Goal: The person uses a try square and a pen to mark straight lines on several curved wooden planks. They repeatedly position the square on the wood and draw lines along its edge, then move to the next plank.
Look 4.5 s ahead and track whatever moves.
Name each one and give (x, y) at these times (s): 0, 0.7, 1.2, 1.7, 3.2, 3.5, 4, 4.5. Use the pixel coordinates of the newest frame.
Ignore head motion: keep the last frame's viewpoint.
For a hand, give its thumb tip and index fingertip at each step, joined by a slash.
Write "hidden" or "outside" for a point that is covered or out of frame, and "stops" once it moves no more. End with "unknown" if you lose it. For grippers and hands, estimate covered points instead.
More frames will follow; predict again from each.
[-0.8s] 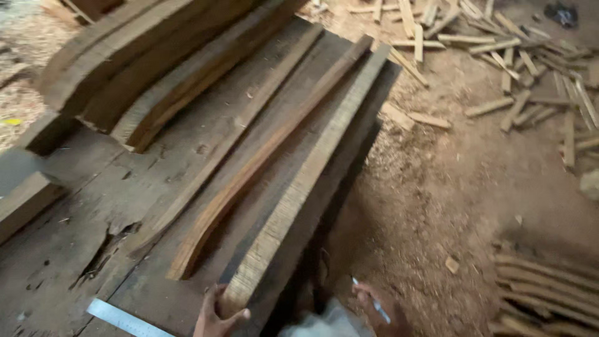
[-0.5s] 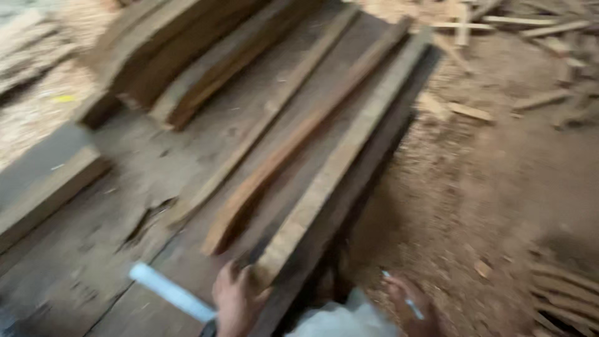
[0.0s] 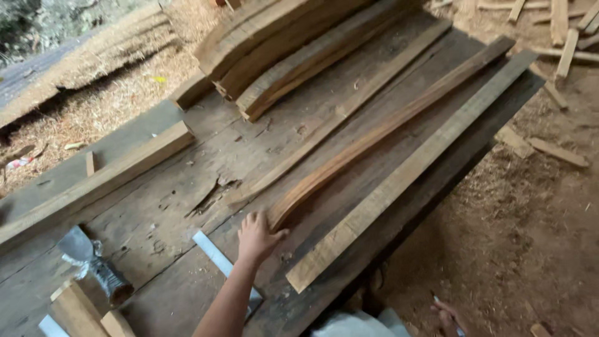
white ballpoint pen: (449, 318) (451, 301) (453, 286) (465, 190) (395, 152) (377, 147) (381, 146) (391, 126)
curved brown wooden plank: (384, 133) (384, 138) (386, 142) (427, 133) (405, 144) stops
left hand: (276, 230)/(262, 214) (284, 243)/(286, 218) (294, 222)/(280, 209) (355, 227)/(327, 207) (329, 212)/(304, 227) stops
right hand: (441, 299)/(435, 294) (435, 291)/(430, 287) (443, 275)/(437, 261) (442, 187)/(434, 183) (388, 171)/(387, 171) (372, 163)/(369, 163) (372, 165)/(370, 165) (374, 136)/(366, 139)

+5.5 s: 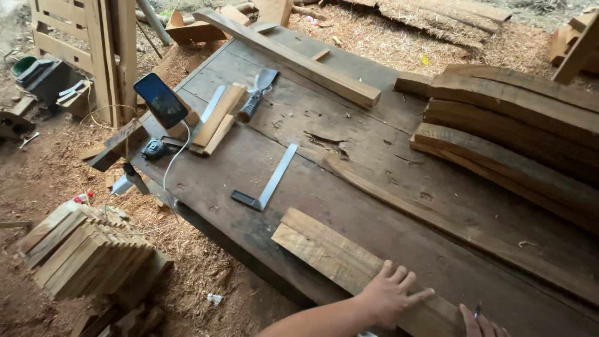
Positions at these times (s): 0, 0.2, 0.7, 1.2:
white ballpoint pen: (476, 313) (477, 321) (475, 323) (457, 315)
left hand: (396, 323)/(433, 290) (396, 324)/(435, 289) (311, 246)/(293, 217) (330, 269)/(329, 268)
right hand: (460, 320)/(463, 304) (466, 316)/(465, 300) (454, 304)/(457, 295) (445, 295)/(445, 298)

